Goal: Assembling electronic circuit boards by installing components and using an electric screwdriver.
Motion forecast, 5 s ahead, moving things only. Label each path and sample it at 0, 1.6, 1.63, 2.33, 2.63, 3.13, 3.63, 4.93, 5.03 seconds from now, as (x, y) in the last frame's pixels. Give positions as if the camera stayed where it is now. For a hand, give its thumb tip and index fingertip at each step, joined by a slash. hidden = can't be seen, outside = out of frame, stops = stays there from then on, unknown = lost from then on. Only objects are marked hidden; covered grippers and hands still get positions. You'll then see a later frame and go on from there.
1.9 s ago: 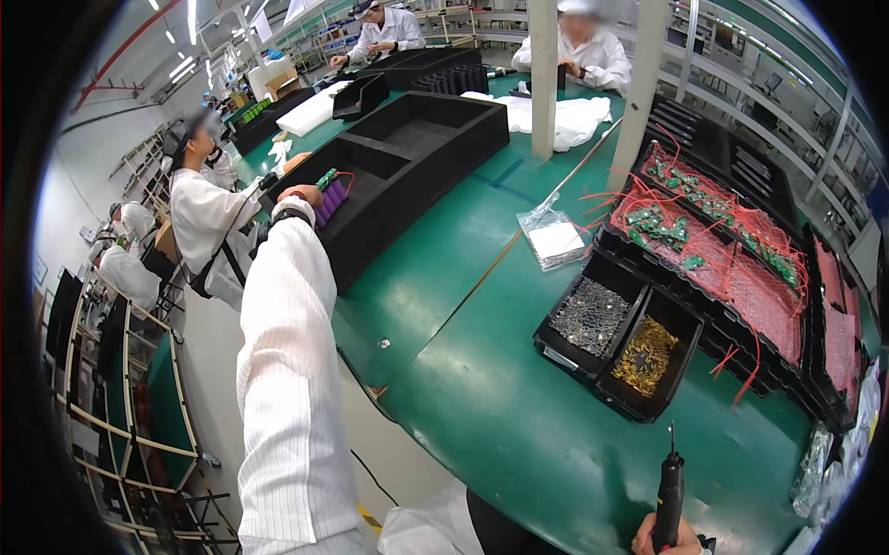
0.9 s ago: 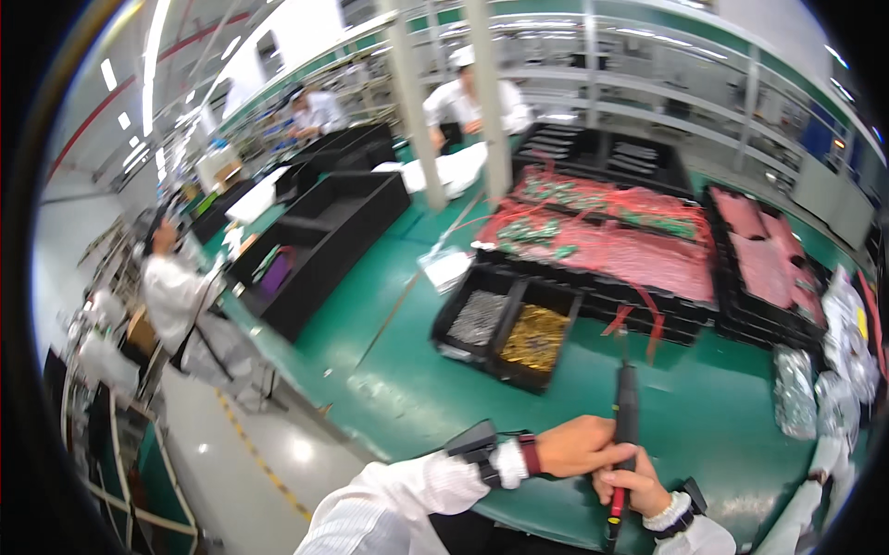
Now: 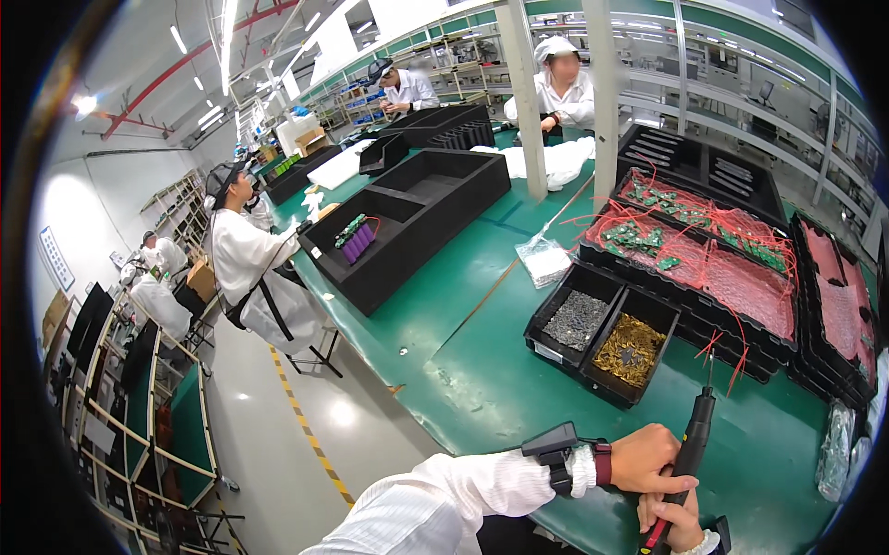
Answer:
black and red electric screwdriver: (688, 458) (659, 455) (657, 452) (649, 447) (650, 449) (641, 448) (676, 475) (661, 459) (667, 456)
left hand: (685, 485)/(657, 470) (666, 473)/(649, 461) (664, 473)/(648, 460) (646, 453)/(632, 438) (650, 464)/(634, 451) (651, 469)/(639, 460) (674, 496)/(676, 474) (673, 463)/(674, 464) (677, 462)/(677, 462)
right hand: (654, 505)/(653, 503) (629, 505)/(636, 494) (627, 504)/(635, 493) (631, 500)/(629, 477) (625, 501)/(630, 491) (615, 493)/(618, 493) (650, 512)/(646, 502) (637, 499)/(629, 503) (642, 495)/(632, 503)

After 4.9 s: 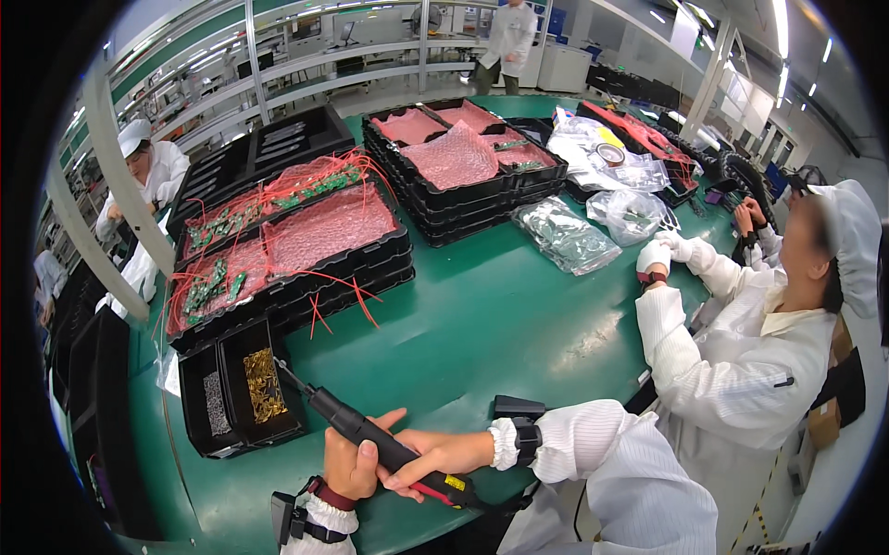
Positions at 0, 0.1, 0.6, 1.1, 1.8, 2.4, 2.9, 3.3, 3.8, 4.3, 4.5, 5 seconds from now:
black and red electric screwdriver: (369, 438) (371, 432) (381, 435) (390, 427) (399, 424) (376, 436) (365, 450) (367, 448) stops
left hand: (373, 438)/(397, 419) (375, 435)/(398, 415) (388, 443)/(404, 416) (402, 432)/(413, 406) (408, 429)/(414, 406) (379, 437)/(388, 423) (352, 450)/(358, 419) (371, 453)/(379, 420) (371, 452)/(378, 412) (371, 455)/(375, 404) stops
right hand: (390, 485)/(398, 487) (389, 479)/(400, 484) (391, 472)/(404, 482) (401, 463)/(410, 474) (410, 465)/(421, 469) (376, 470)/(397, 481) (380, 482)/(385, 491) (379, 480)/(382, 484) (381, 484)/(384, 490) (381, 485)/(387, 490) (383, 487)/(391, 493) (383, 489)/(394, 497)

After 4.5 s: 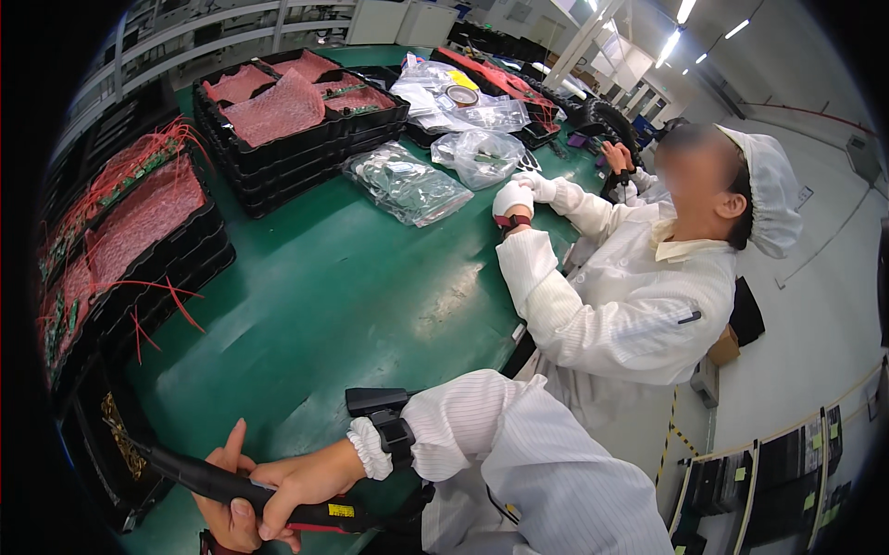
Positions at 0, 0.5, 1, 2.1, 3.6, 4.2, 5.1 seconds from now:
black and red electric screwdriver: (236, 491) (239, 492) (240, 491) (241, 488) (239, 486) (256, 454) (259, 466)
left hand: (234, 499)/(224, 430) (239, 502)/(228, 431) (242, 503)/(234, 431) (248, 497)/(239, 427) (258, 494)/(242, 439) (281, 472)/(261, 415) (282, 491)/(218, 390)
right hand: (267, 533)/(279, 535) (267, 534)/(284, 538) (266, 535)/(281, 539) (273, 537)/(287, 533) (274, 531)/(278, 529) (295, 507)/(319, 499) (294, 483)/(332, 517)

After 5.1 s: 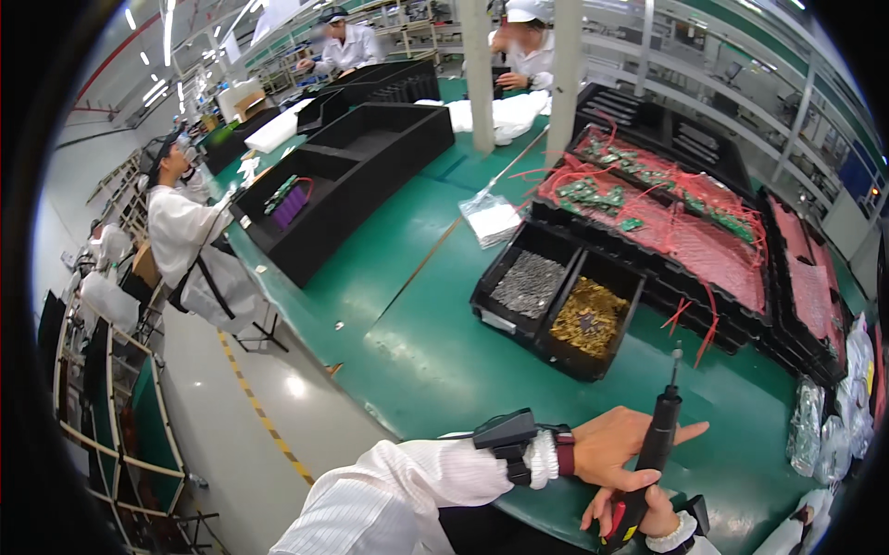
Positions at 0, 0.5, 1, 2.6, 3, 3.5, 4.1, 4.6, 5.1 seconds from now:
right hand: (656, 489)/(597, 514) (646, 494)/(598, 508) (653, 498)/(607, 517) (646, 501)/(596, 509) (644, 497)/(594, 509) (653, 493)/(608, 510) (648, 495)/(612, 502) (642, 503)/(607, 505) (642, 503)/(612, 506)

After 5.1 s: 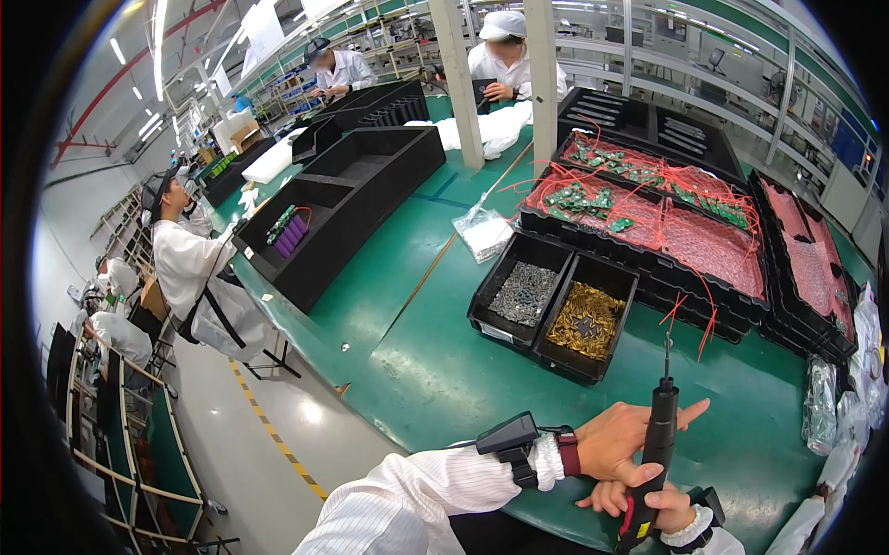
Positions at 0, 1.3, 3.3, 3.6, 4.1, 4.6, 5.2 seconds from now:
right hand: (651, 500)/(622, 505) (660, 491)/(624, 503) (656, 489)/(616, 497) (647, 499)/(615, 505) (627, 508)/(616, 506) (626, 503)/(620, 502) (630, 505)/(610, 487)

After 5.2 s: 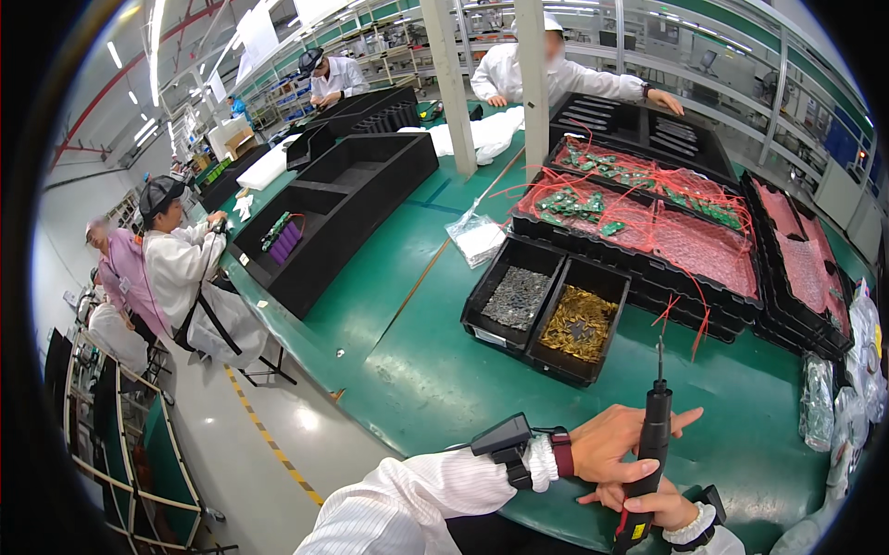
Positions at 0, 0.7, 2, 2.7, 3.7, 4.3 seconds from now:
black and red electric screwdriver: (651, 450) (672, 427) stops
left hand: (648, 473)/(693, 405) (675, 467)/(702, 420) stops
right hand: (625, 507)/(605, 489) (656, 504)/(628, 476) (647, 483)/(624, 472) (650, 478)/(624, 473) (657, 473)/(626, 478) (663, 468)/(631, 478)

